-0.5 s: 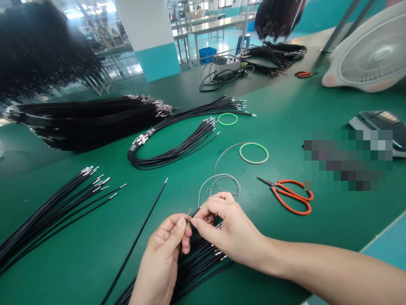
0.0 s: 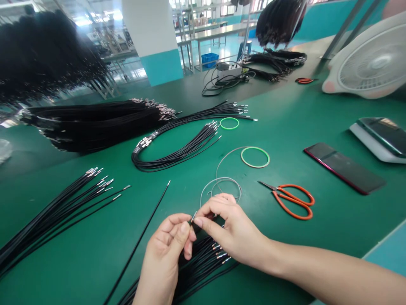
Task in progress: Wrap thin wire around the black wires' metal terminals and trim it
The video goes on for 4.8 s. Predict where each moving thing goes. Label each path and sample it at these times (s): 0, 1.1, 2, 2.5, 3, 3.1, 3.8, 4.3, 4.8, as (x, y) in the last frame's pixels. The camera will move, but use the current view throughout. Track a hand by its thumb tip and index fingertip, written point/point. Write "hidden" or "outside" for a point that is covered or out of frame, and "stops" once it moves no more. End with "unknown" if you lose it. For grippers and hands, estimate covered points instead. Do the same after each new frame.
orange-handled scissors: (289, 199) (289, 199) (283, 198) (256, 242) (252, 242) (252, 242) (249, 237) (276, 207) (283, 204)
black wire with metal terminal: (189, 227) (207, 237) (207, 231) (209, 235) (210, 236) stops
left hand: (190, 217)/(189, 216) (204, 244)/(215, 235) (211, 227)/(212, 226) (212, 232)/(218, 231) (213, 233)/(218, 234) (212, 231)/(218, 234) (213, 233)/(217, 239) (211, 234)/(212, 235) (213, 238)/(212, 238)
right hand: (198, 216)/(197, 224) (204, 224)/(216, 236) (286, 194)/(279, 187) (243, 256)/(240, 228) (235, 253)/(240, 231) (234, 252)/(240, 231) (233, 239)/(240, 225) (274, 199)/(265, 197) (216, 236)/(219, 239)

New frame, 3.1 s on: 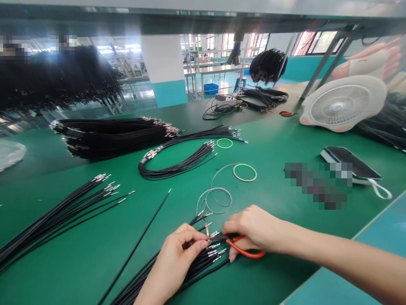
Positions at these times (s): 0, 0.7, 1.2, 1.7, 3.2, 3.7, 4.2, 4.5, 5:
orange-handled scissors: (241, 245) (238, 242) (263, 217) (268, 213) stops
thin looped wire: (216, 197) (216, 198) (216, 197) (216, 197) (208, 190) (212, 191) (213, 191) (213, 193) (207, 193)
black wire with metal terminal: hidden hidden hidden hidden (175, 207) (185, 219) (184, 223) (188, 225) (189, 222)
left hand: (207, 237)/(212, 240) (208, 238)/(211, 245) (205, 239)/(206, 241) (207, 243)/(206, 244) (172, 206)/(174, 209) (194, 209)/(194, 207) (198, 219)/(198, 222) (197, 222)/(198, 228) (188, 212)/(187, 210)
right hand: (226, 257)/(232, 240) (225, 247)/(233, 234) (262, 211)/(255, 209) (210, 241)/(212, 245) (203, 204)/(203, 205) (199, 219)/(199, 220) (203, 209)/(193, 220) (203, 219)/(203, 233) (204, 217)/(197, 215)

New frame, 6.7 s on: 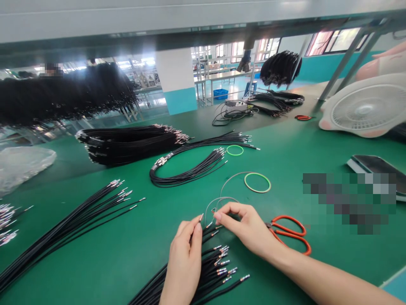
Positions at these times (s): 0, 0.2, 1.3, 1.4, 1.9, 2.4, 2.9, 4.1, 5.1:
black wire with metal terminal: (196, 225) (197, 226) (200, 230) (200, 230) (202, 227) (201, 228) (201, 228) (204, 231) (211, 242)
left hand: (202, 221)/(207, 219) (200, 224)/(202, 215) (202, 230)/(205, 224) (203, 229)/(206, 225) (202, 226)/(203, 220) (204, 223)/(202, 222) (202, 221)/(201, 222) (203, 234)/(209, 236) (202, 248)/(216, 249)
right hand: (215, 211)/(217, 224) (209, 220)/(212, 229) (207, 221)/(212, 233) (207, 221)/(212, 233) (206, 221)/(207, 233) (205, 224)/(206, 235) (205, 223)/(205, 234) (222, 216)/(215, 221) (212, 228)/(221, 242)

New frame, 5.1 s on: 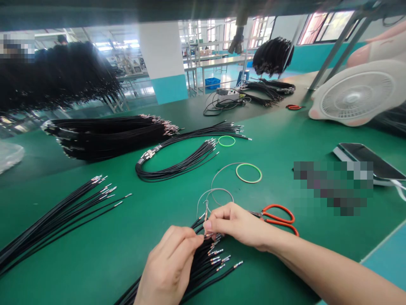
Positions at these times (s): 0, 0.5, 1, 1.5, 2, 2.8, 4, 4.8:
orange-handled scissors: (277, 218) (277, 218) (277, 218) (277, 218) (277, 218) (277, 218) (253, 248) (249, 245)
black wire with metal terminal: (201, 236) (199, 232) (200, 233) (205, 241) (206, 239) (200, 229) (215, 247) (215, 249)
left hand: (192, 243)/(206, 243) (189, 238)/(201, 237) (189, 242)/(202, 239) (197, 246)/(209, 241) (201, 245)/(210, 239) (204, 228)/(204, 234) (221, 252)/(216, 246) (221, 251)/(216, 247)
right hand: (202, 222)/(211, 236) (209, 228)/(203, 228) (209, 212)/(209, 227) (203, 227)/(211, 236) (204, 225)/(213, 237) (205, 216)/(211, 227) (240, 261)/(245, 244) (237, 258)/(241, 240)

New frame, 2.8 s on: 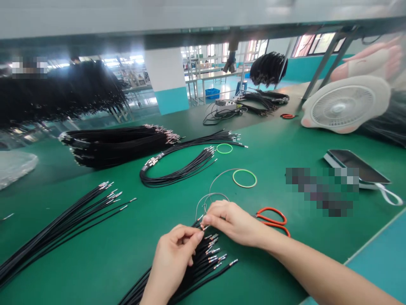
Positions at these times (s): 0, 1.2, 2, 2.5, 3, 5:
orange-handled scissors: (271, 219) (247, 246) (245, 245) (278, 211) (283, 211) (283, 211)
thin looped wire: (212, 197) (215, 204) (215, 204) (215, 204) (215, 204) (227, 178)
black wire with metal terminal: (199, 230) (214, 249) (214, 250) (215, 253) (214, 250) hidden
left hand: (203, 230)/(203, 236) (219, 253)/(215, 248) (220, 252)/(215, 249) (219, 256)/(213, 254) (220, 254)/(210, 248) (159, 258)/(163, 256)
right hand: (204, 218)/(210, 228) (237, 262)/(242, 246) (234, 259)/(239, 243) (274, 208)/(268, 204) (219, 256)/(217, 249) (212, 202)/(210, 203)

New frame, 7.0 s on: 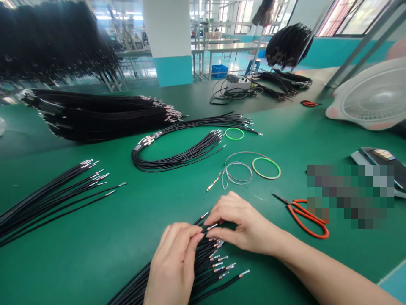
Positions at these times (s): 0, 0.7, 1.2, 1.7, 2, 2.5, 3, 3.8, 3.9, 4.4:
left hand: (194, 236)/(202, 233) (194, 240)/(205, 234) (195, 241)/(205, 235) (195, 238)/(205, 233) (196, 239)/(206, 235) (192, 226)/(192, 220) (191, 237)/(198, 231) (191, 234)/(200, 231) (191, 234)/(200, 231) (193, 238)/(201, 233)
right hand: (207, 231)/(206, 226) (209, 210)/(212, 232) (207, 227)/(212, 241) (209, 213)/(212, 245) (206, 221)/(214, 249) (212, 231)/(219, 252) (210, 206)/(212, 227) (207, 213)/(208, 234) (210, 207)/(206, 228) (205, 216)/(213, 240)

